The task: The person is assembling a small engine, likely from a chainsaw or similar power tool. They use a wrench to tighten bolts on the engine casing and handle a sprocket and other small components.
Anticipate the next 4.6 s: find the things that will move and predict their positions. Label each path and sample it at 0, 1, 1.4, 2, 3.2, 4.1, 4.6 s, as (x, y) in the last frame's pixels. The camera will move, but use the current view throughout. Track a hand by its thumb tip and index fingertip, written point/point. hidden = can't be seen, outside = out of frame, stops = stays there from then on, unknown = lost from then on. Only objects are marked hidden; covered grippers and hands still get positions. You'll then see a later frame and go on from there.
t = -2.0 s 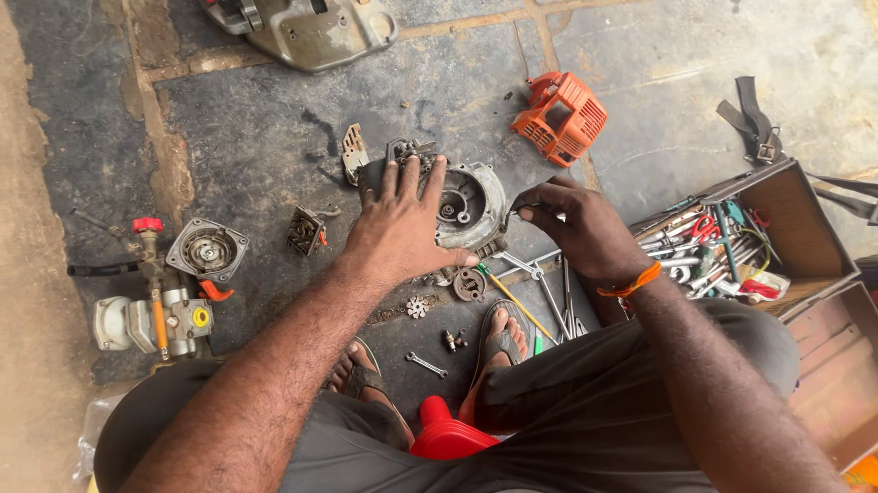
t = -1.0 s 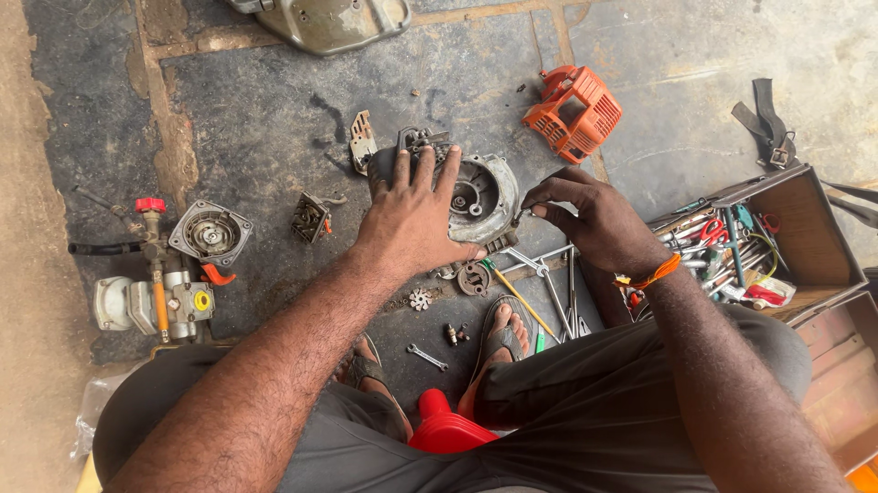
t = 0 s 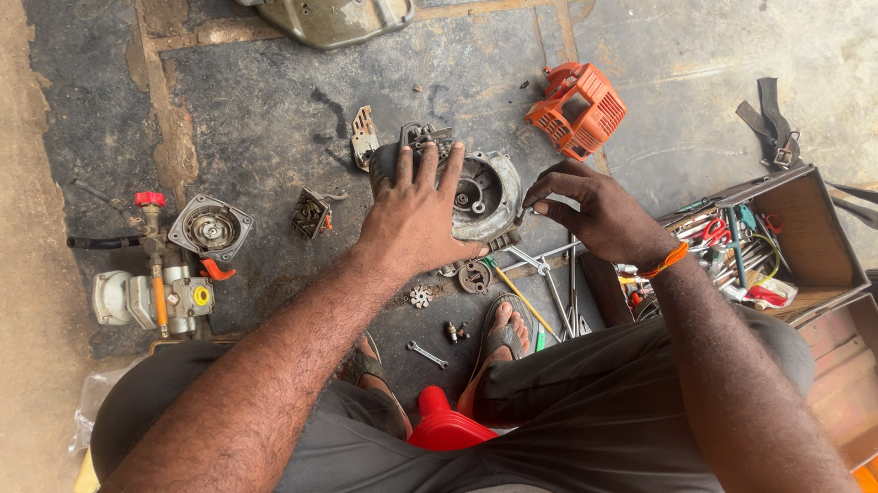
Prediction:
small black L-shaped hex key: (528, 204) (531, 205) (536, 214) (507, 225) (530, 206) (526, 206) (530, 200)
left hand: (482, 257)/(454, 145) (485, 255)/(450, 144) (487, 253)/(452, 144) (492, 240)/(450, 138) (490, 251)/(456, 139) stops
right hand: (536, 213)/(530, 205) (536, 215)/(541, 189) (542, 223)/(560, 217) (492, 236)/(515, 212) (536, 214)/(533, 204) (530, 215)/(525, 207) (532, 216)/(536, 188)

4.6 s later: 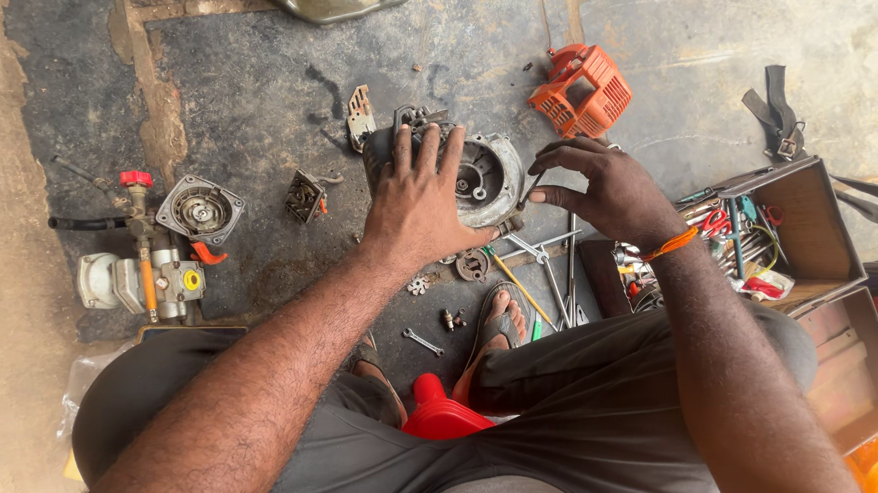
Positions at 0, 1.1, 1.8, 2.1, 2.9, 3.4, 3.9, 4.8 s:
small black L-shaped hex key: (532, 186) (525, 200) (569, 180) (551, 187) (530, 196) (528, 192) (533, 194) (524, 202)
right hand: (533, 203)/(539, 173) (504, 197)/(519, 190) (564, 193)/(554, 177) (561, 194)/(554, 181) (535, 203)/(534, 191) (531, 203)/(530, 193) (535, 208)/(551, 186) (500, 211)/(516, 203)

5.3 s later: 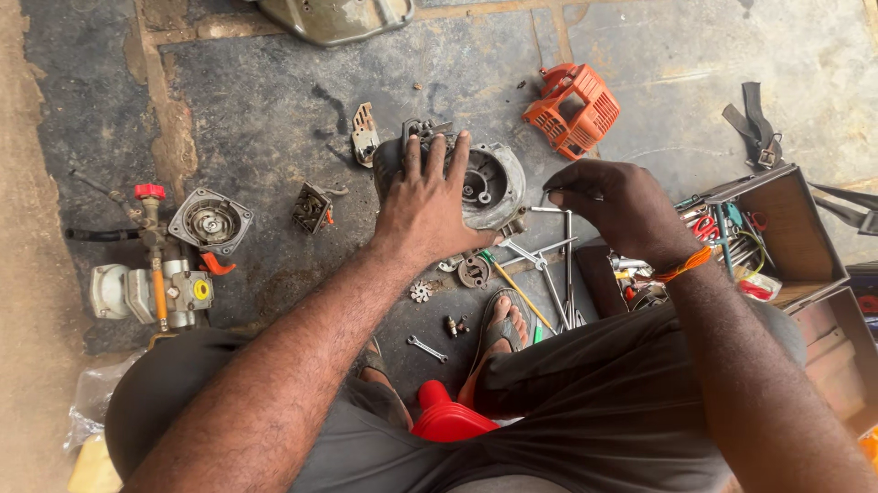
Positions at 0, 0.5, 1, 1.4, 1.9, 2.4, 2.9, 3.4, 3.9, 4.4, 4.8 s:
small black L-shaped hex key: (550, 192) (530, 201) (530, 200) (527, 198) (526, 199) (530, 208) (498, 216) (514, 200) (530, 184) (537, 199) (529, 198)
left hand: (495, 247)/(459, 131) (485, 252)/(457, 137) (486, 252)/(459, 137) (486, 252)/(458, 137) (485, 252)/(459, 138) (489, 248)/(459, 137) (494, 225)/(462, 129) (496, 229)/(464, 126) (491, 246)/(461, 132) (483, 252)/(457, 137) (483, 251)/(458, 135)
right hand: (556, 203)/(555, 191) (535, 207)/(536, 198) (532, 209)/(531, 201) (531, 211)/(527, 201) (531, 212)/(528, 201) (532, 211)/(558, 185) (484, 221)/(507, 204) (496, 210)/(503, 208) (552, 206)/(544, 192) (544, 203)/(544, 198) (534, 205)/(535, 198)

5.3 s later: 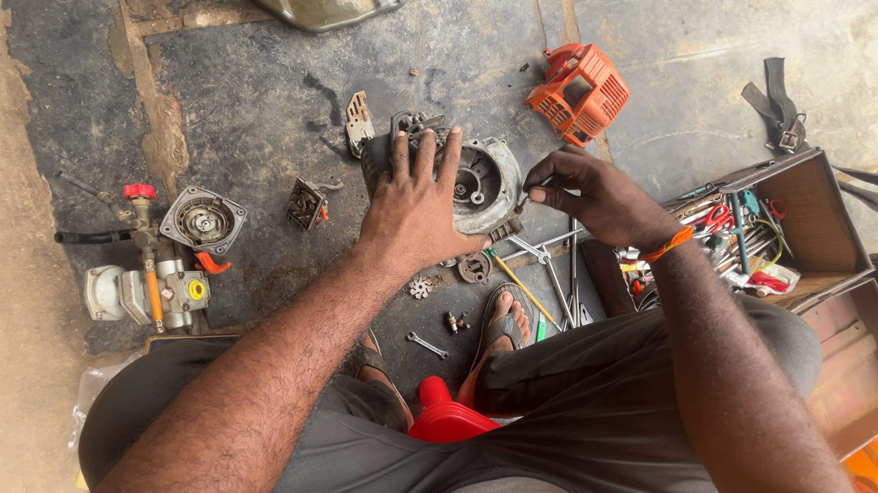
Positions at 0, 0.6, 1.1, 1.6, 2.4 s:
small black L-shaped hex key: (527, 194) (528, 204) (503, 223) (550, 172) (526, 198)
right hand: (533, 199)/(529, 191) (533, 216)/(563, 195) (496, 224)/(516, 206) (549, 199)/(555, 184) (532, 206)/(532, 194)

